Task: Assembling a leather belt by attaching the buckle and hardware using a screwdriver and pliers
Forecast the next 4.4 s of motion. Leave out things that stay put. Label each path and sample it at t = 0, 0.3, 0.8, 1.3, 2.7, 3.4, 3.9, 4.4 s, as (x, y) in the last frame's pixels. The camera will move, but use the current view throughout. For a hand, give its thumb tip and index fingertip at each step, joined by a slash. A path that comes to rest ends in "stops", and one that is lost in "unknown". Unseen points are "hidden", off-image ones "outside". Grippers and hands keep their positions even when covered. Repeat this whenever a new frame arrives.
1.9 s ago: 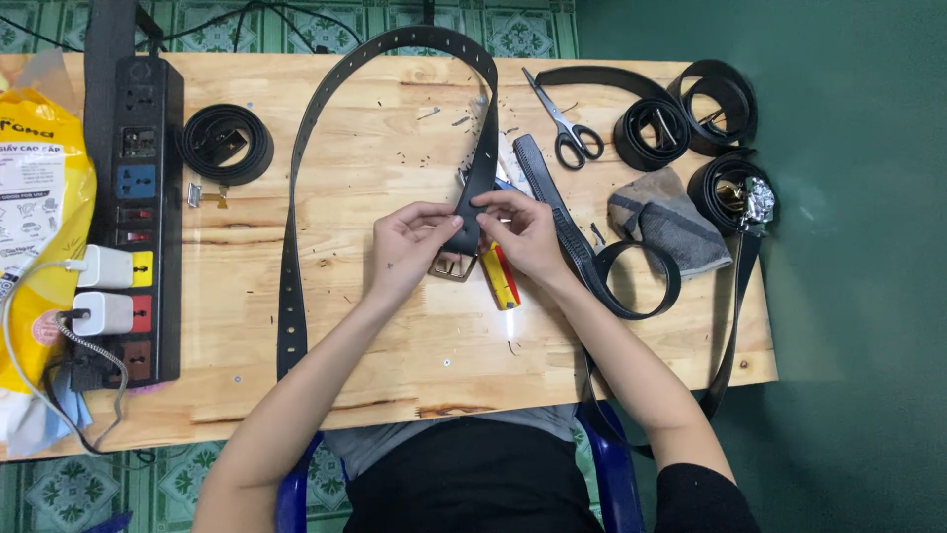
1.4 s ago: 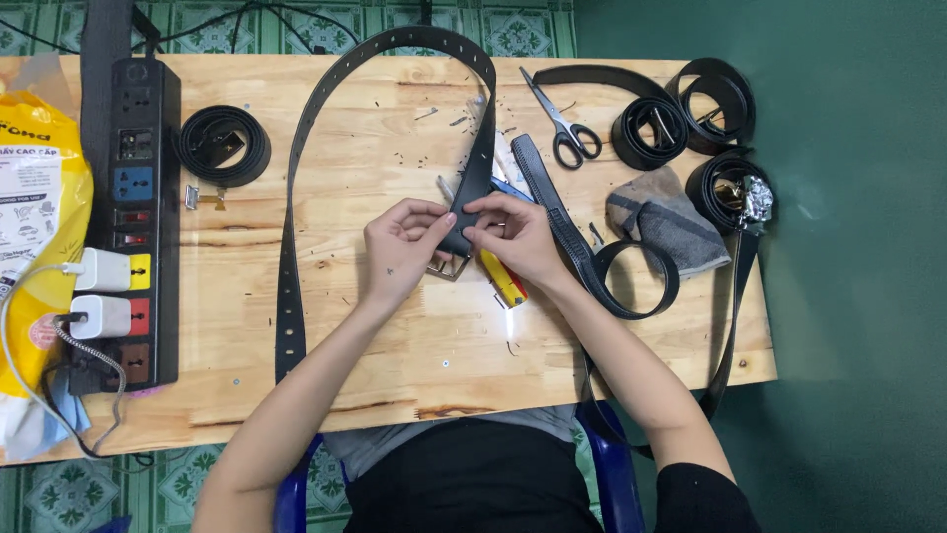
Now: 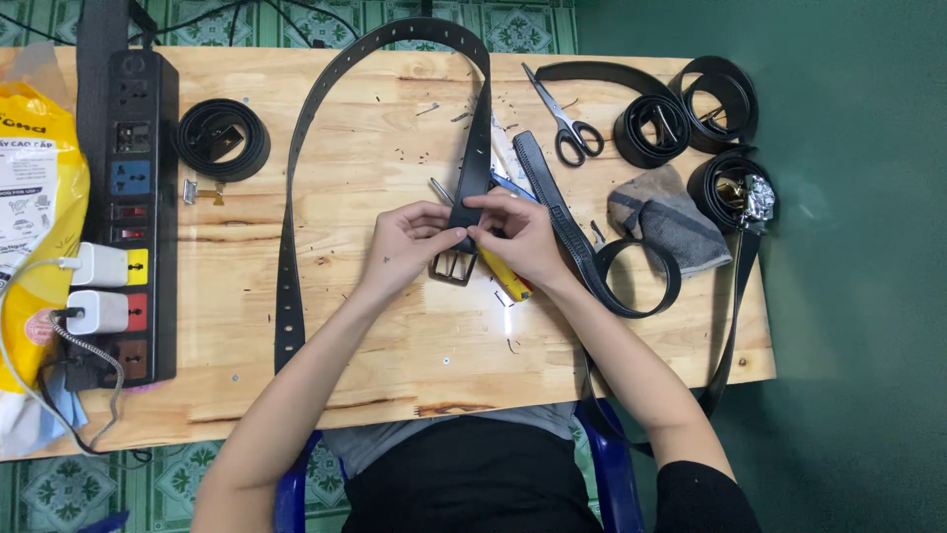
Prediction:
black perforated belt with buckle: (404, 28) (413, 25) (373, 7) (383, 7) (377, 10) (332, 17) (335, 15) (340, 13)
left hand: (466, 235)/(456, 210) (449, 218)/(440, 194) (385, 182)/(374, 163) (394, 181)/(370, 163) (391, 185)/(391, 169) (359, 171)/(354, 155) stops
right hand: (466, 231)/(465, 199) (480, 218)/(469, 194) (507, 204)/(495, 199) (529, 197)/(515, 191) (503, 180)/(502, 176) (421, 175)/(418, 173) (420, 184)/(421, 185) (413, 199)/(412, 194)

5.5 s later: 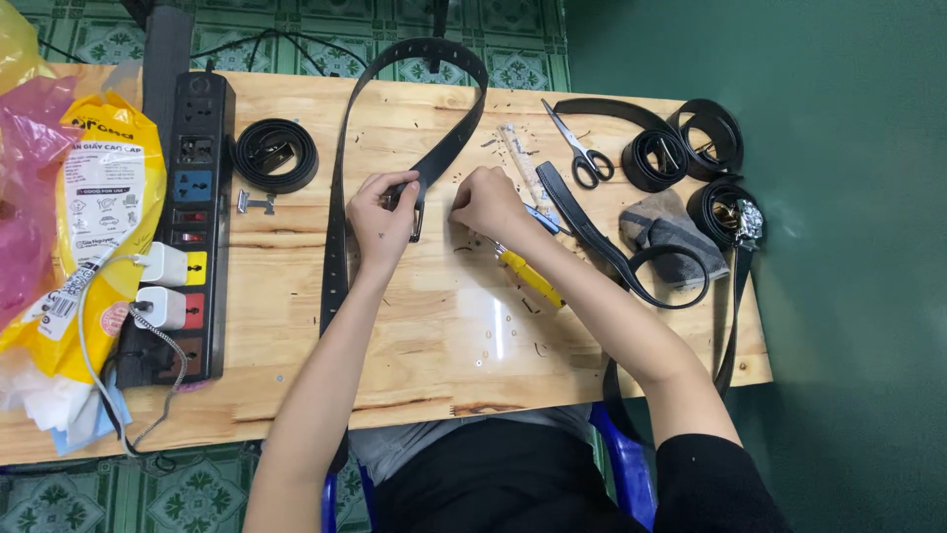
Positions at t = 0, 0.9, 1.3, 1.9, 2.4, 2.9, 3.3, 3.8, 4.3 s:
black perforated belt with buckle: (414, 47) (428, 51) (434, 55) (443, 57) (436, 56) (430, 54) (413, 52) (410, 57) (427, 54)
yellow and red screwdriver: (518, 265) (558, 258) (584, 277) (589, 277) (571, 276) (547, 229) (513, 225) (519, 232) (525, 232)
small silver screw: hidden hidden (635, 262) (638, 260) (611, 245) hidden hidden hidden (500, 206)
left hand: (415, 187)/(417, 173) (418, 189)/(421, 177) (453, 200)/(431, 171) (465, 203)/(461, 203) (461, 205)/(457, 204) (449, 195)/(445, 199) (459, 202)/(457, 209) (468, 207)/(468, 209) (474, 214)/(478, 211)
right hand: (459, 213)/(454, 211) (556, 206)/(556, 195) (616, 262)/(627, 252) (616, 262)/(628, 247) (579, 261)/(590, 254) (535, 224)/(529, 220) (481, 218)/(480, 211) (478, 237)/(486, 208) (485, 231)/(494, 207)

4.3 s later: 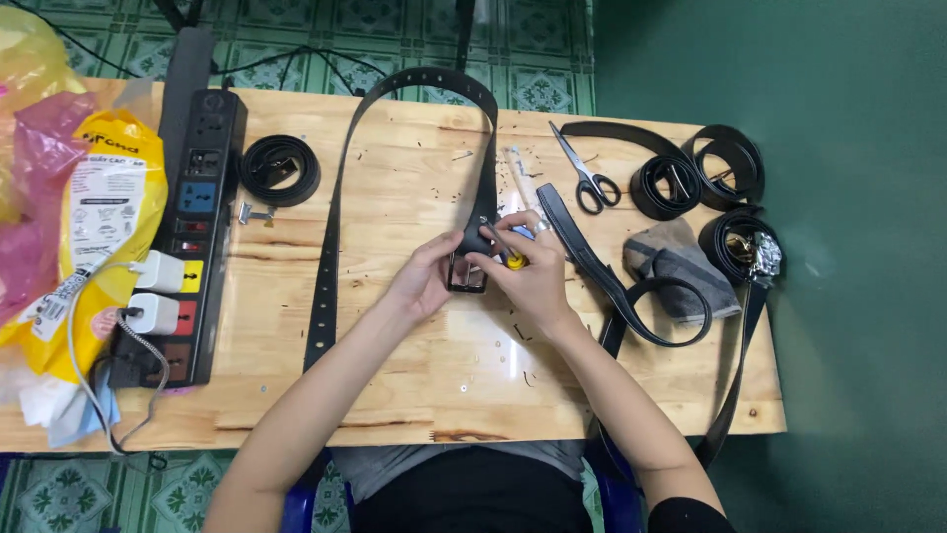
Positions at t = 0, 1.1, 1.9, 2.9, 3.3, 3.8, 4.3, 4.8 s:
yellow and red screwdriver: (511, 256) (507, 257) (527, 249) (530, 263) (532, 265) (532, 270) (532, 275) (544, 273)
small silver screw: (484, 230) (477, 227) hidden (460, 228) (463, 228) (462, 229) hidden hidden
left hand: (464, 234)/(469, 232) (459, 228)/(465, 232) (430, 210)/(431, 216) (449, 223)/(446, 228) (450, 221)/(447, 226) (460, 226)/(456, 226) (465, 231)/(458, 228) (470, 241)/(470, 221)
right hand: (469, 254)/(476, 230) (467, 249)/(480, 233) (510, 236)/(512, 238) (502, 250)/(498, 248) (504, 252)/(501, 251) (501, 256)/(497, 254) (501, 259)/(499, 250) (506, 253)/(510, 258)

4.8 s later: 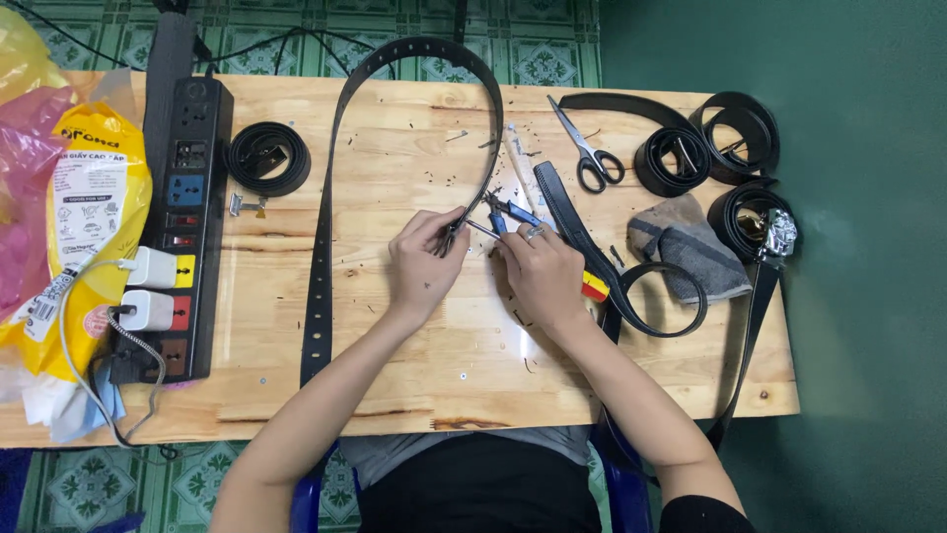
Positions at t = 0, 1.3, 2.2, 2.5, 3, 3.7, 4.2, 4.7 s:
left hand: (463, 228)/(462, 207) (467, 234)/(475, 216) stops
right hand: (502, 240)/(505, 245) (502, 238)/(511, 243) (503, 231)/(507, 234) (505, 231)/(507, 235) (494, 237)/(502, 224) (504, 232)/(507, 238) stops

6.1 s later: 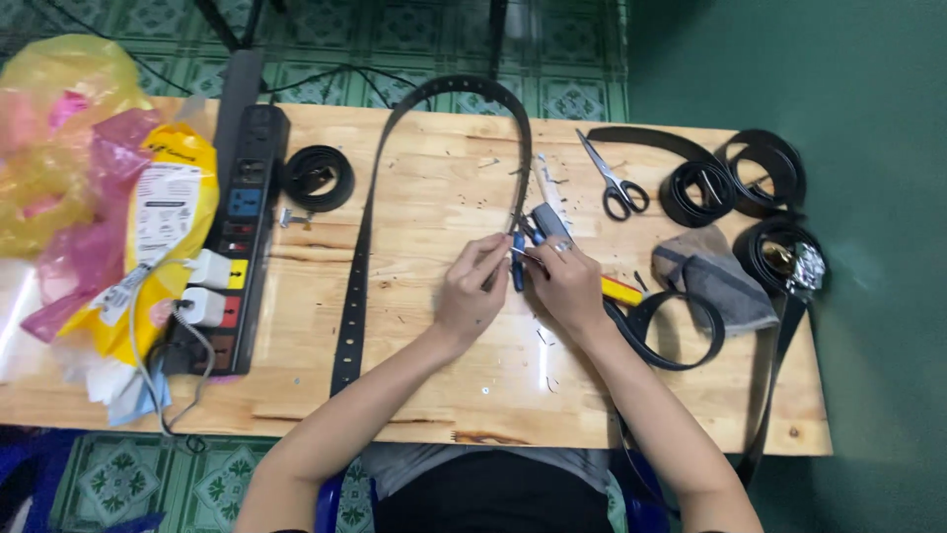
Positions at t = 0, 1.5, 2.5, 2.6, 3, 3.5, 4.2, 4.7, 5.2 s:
black perforated belt with buckle: (451, 83) (431, 89) (414, 95) (419, 98) (446, 99) (444, 94) (431, 92) (418, 94) (419, 95)
yellow and red screwdriver: (583, 277) (594, 277) (595, 291) (597, 299) (595, 268) (601, 267) (580, 275) (562, 308) (699, 270)
left hand: (508, 259)/(513, 235) (500, 251)/(494, 241) (501, 262)/(496, 252) (506, 266)/(501, 259) (501, 257)/(498, 253) (490, 243)/(491, 241) (496, 251)/(492, 248) (502, 260)/(497, 249) (493, 259)/(498, 247)
right hand: (525, 254)/(527, 251) (530, 259)/(519, 255) (527, 269)/(526, 274) (520, 271)/(518, 268) (519, 267)/(515, 263) (538, 254)/(532, 258) (527, 269)/(522, 269) (511, 263)/(506, 277) (615, 227)/(608, 215)

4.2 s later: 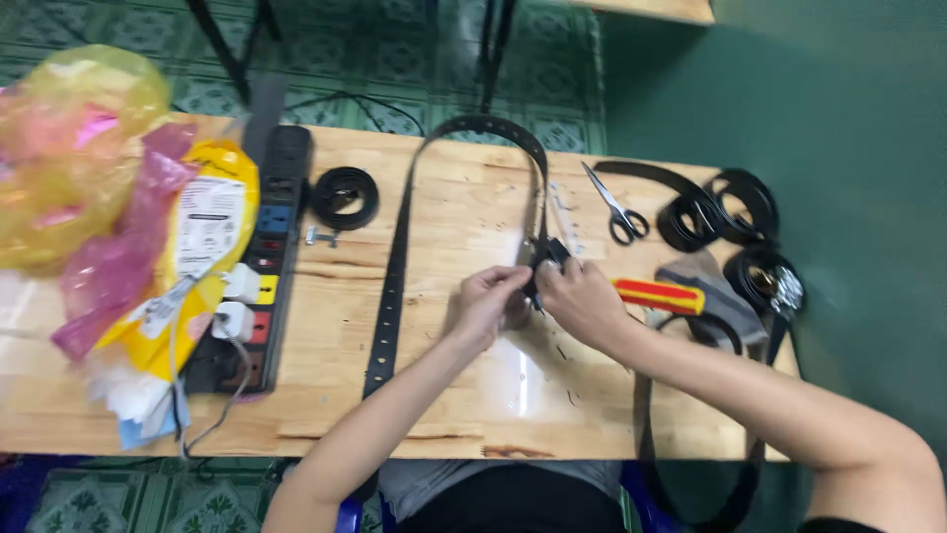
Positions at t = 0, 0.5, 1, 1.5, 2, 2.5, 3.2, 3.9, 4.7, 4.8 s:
black perforated belt with buckle: (473, 123) (467, 125) (471, 125) (463, 127) (467, 124) (475, 126) (503, 126) (490, 125) stops
yellow and red screwdriver: (621, 290) (611, 319) (722, 286) (758, 308) (742, 295) stops
left hand: (528, 270)/(522, 267) (538, 277)/(531, 268) (532, 276)/(534, 266) (535, 288)/(537, 274) (536, 287)/(537, 271) (534, 282)/(535, 265) (521, 260)/(525, 270) (540, 295)/(542, 271) (540, 299)/(541, 255) (540, 296)/(543, 252)
right hand: (557, 287)/(551, 287) (545, 281)/(540, 294) (634, 250)/(625, 239) (686, 259)/(679, 247) (651, 255)/(656, 233) (551, 286)/(551, 263) (542, 307)/(549, 260) (540, 311)/(564, 257) (549, 296)/(565, 247) (550, 293)/(567, 246)

